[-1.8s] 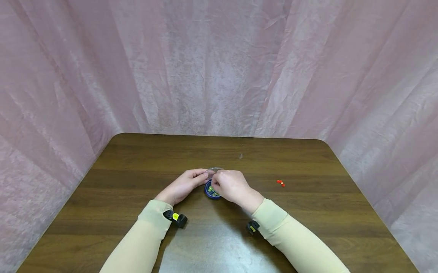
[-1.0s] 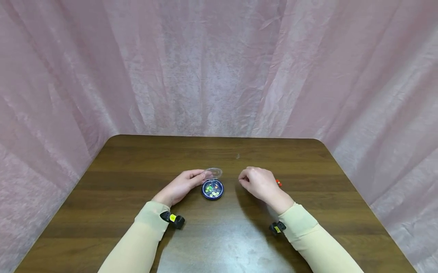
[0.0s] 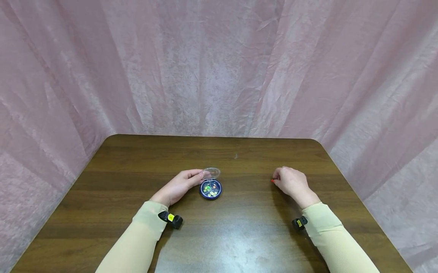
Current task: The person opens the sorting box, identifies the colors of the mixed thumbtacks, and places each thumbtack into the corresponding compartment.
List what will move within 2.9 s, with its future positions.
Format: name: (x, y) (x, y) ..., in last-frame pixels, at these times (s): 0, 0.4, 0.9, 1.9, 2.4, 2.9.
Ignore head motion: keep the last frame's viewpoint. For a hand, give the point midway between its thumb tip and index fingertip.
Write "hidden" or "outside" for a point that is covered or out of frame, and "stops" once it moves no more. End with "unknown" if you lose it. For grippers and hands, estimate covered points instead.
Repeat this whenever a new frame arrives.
red thumbtack: (272, 180) (272, 180) hidden hidden hidden (237, 171)
right hand: (272, 181) (271, 181) (267, 182) (264, 183) (257, 177) (237, 174)

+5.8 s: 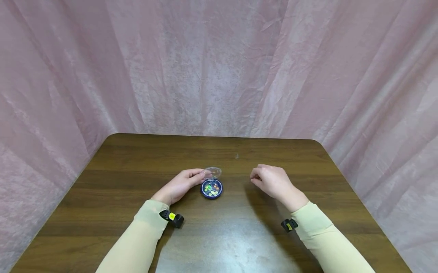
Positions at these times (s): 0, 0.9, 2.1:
right hand: (250, 180) (268, 185) (232, 172)

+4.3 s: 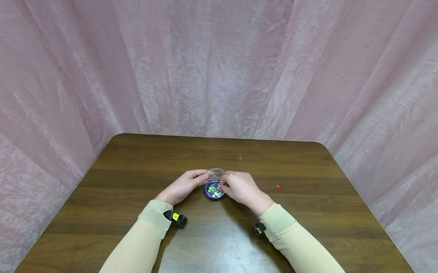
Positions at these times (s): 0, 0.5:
right hand: (220, 186) (247, 182)

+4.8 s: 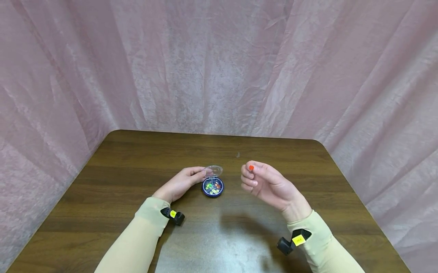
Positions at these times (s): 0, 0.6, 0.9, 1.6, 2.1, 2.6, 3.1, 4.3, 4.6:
red thumbtack: (251, 168) (228, 180) (219, 185) hidden hidden hidden hidden hidden hidden
red thumbtack: hidden (275, 183) (275, 183) (275, 183) (275, 183) (275, 183) (275, 182) (258, 179) (248, 176)
right hand: (248, 172) (225, 184) (219, 183) (218, 183) (251, 178) (275, 179) (274, 181) (257, 179) (248, 177)

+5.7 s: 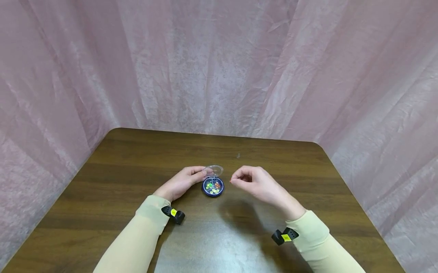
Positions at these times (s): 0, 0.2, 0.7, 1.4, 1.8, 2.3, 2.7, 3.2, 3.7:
red thumbtack: (231, 181) (229, 183) (218, 184) hidden hidden hidden hidden hidden hidden
left hand: (207, 172) (207, 172) (207, 171) (207, 171) (204, 173) (207, 179) (207, 186) (206, 190) unknown
right hand: (231, 182) (228, 183) (218, 182) (220, 179) (219, 176) (218, 181) (218, 185) (218, 190) unknown

